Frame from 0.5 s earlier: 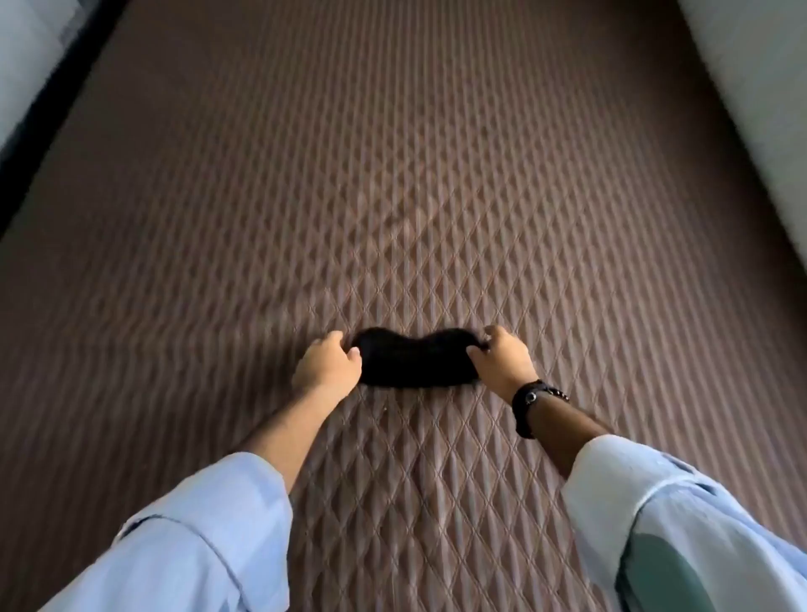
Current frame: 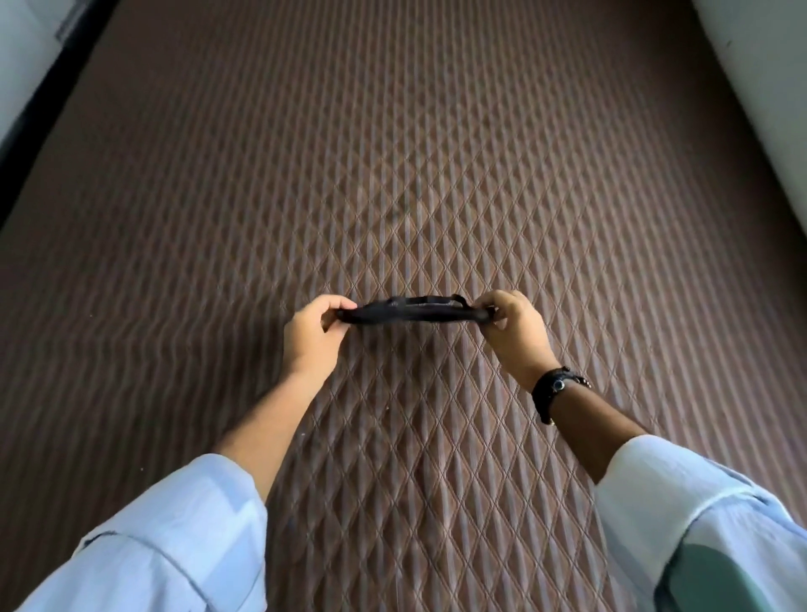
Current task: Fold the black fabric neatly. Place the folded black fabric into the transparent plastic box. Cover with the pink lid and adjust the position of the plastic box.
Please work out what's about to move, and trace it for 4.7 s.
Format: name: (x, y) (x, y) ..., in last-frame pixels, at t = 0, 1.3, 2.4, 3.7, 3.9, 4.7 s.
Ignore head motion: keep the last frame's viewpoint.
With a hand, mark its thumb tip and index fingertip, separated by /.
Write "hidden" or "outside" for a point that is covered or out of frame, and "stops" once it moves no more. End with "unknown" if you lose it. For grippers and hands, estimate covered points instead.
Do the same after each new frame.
black fabric eye mask: (416, 310) (446, 365) hidden hidden hidden hidden
left hand: (340, 328)/(351, 311) (431, 363)/(436, 348) unknown
right hand: (485, 324)/(478, 313) (484, 338)/(469, 365) unknown

